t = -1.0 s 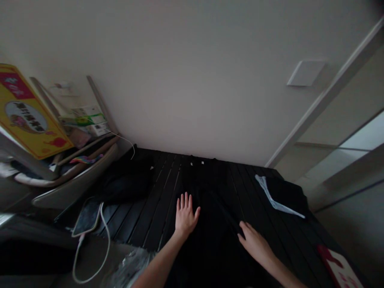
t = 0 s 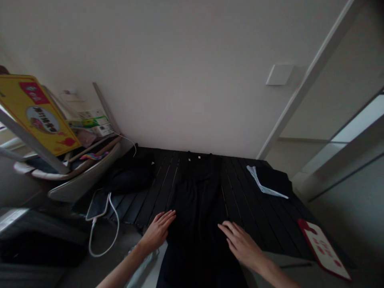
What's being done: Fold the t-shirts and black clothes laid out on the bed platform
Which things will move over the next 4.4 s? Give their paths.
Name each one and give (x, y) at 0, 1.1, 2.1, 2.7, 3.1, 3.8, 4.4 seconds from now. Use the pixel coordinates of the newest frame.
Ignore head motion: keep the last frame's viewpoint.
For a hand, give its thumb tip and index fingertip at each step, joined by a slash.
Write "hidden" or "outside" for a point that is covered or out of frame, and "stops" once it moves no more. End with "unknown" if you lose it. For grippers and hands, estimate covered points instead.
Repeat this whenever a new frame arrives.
black T-shirt: (197, 212) (197, 214) (202, 194) (201, 162) (201, 161) (200, 168) (209, 184)
left hand: (163, 229)/(178, 217) (167, 230)/(182, 225) (180, 205)/(174, 196) (183, 166)/(179, 152) (186, 158)/(182, 150) (183, 173)/(179, 167) (189, 193)/(180, 186)
right hand: (231, 241)/(218, 226) (240, 256)/(215, 241) (220, 206)/(223, 204) (217, 164)/(217, 159) (212, 157)/(217, 152) (217, 174)/(223, 175) (229, 189)/(227, 190)

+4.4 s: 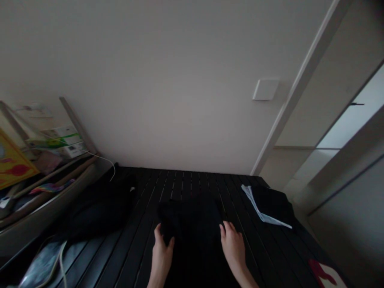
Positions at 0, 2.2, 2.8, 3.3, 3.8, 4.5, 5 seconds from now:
black T-shirt: (193, 236) (276, 210) stops
black T-shirt with white chest logo: (99, 208) (100, 207) (157, 199) (190, 209) (197, 219) (177, 232) (177, 226)
left hand: (172, 236)/(162, 224) (124, 206)/(122, 197) (151, 183)/(158, 175) (164, 181)/(162, 174) (205, 233)/(197, 211) (147, 182)/(150, 183) (173, 217)/(175, 207)
right hand: (224, 226)/(221, 225) (263, 192)/(270, 190) (208, 207)/(211, 191) (212, 215)/(208, 210) unknown

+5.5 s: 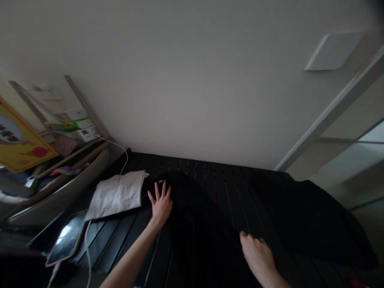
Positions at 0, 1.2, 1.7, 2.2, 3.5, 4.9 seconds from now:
black T-shirt with white chest logo: (198, 224) (213, 225) (210, 222) (203, 218) (200, 212) (205, 219)
left hand: (169, 200)/(171, 187) (168, 204)/(173, 199) (196, 196)/(197, 183) (168, 185)/(168, 175) (161, 177)/(155, 171) (183, 192)/(182, 181)
right hand: (247, 243)/(240, 238) (264, 210)/(264, 209) (232, 185)/(231, 181) (235, 190)/(237, 190) (223, 191)/(228, 182) (228, 191)/(235, 183)

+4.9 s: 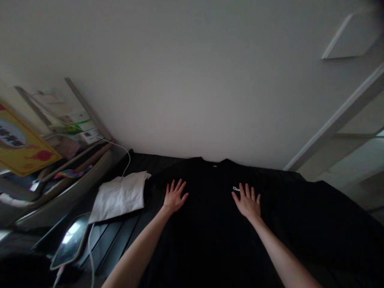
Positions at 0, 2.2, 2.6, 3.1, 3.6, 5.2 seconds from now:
black T-shirt with white chest logo: (210, 222) (207, 230) (204, 218) (207, 218) (224, 221) (228, 229)
left hand: (187, 194)/(186, 182) (177, 201)/(178, 191) (160, 179)/(153, 173) (166, 173)/(166, 169) (228, 202)/(226, 181) (234, 287)/(239, 263)

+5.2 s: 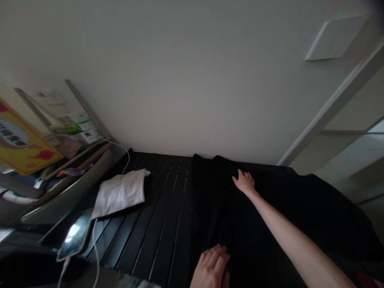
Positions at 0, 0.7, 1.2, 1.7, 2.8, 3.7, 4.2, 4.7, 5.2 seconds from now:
black T-shirt with white chest logo: (223, 220) (215, 217) (212, 217) (198, 219) (192, 246) (199, 231) stops
left hand: (227, 268)/(232, 248) (200, 235)/(194, 211) (202, 242)/(198, 215) (190, 229)/(183, 209) (153, 286)/(171, 267) (178, 252)/(179, 241) (182, 237)/(180, 218) (185, 205)/(187, 203) (184, 228)/(182, 212)
right hand: (233, 176)/(238, 169) (224, 176)/(228, 168) (237, 175)/(240, 174) (194, 172)/(196, 169) outside/(207, 285) (223, 256)/(222, 244) (224, 240)/(222, 229) (223, 209)/(221, 210) (219, 223)/(221, 216)

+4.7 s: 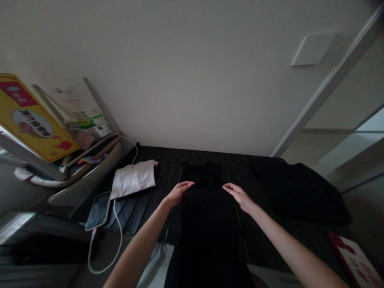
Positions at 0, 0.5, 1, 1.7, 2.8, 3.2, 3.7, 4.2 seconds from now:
black T-shirt with white chest logo: (207, 208) (206, 209) (207, 191) (204, 196) (288, 178) (298, 193) stops
left hand: (192, 185)/(194, 184) (192, 203)/(189, 191) (190, 166)/(186, 155) (193, 182)/(188, 175) (282, 178)/(290, 165) (264, 196)/(262, 182) (185, 185)/(183, 174) (152, 186)/(152, 175)
right hand: (224, 186)/(222, 188) (221, 199)/(223, 194) (216, 163)/(220, 154) (210, 181)/(217, 172) (300, 169)/(301, 155) (261, 187)/(261, 176) (225, 190)/(230, 180) (225, 191)/(230, 182)

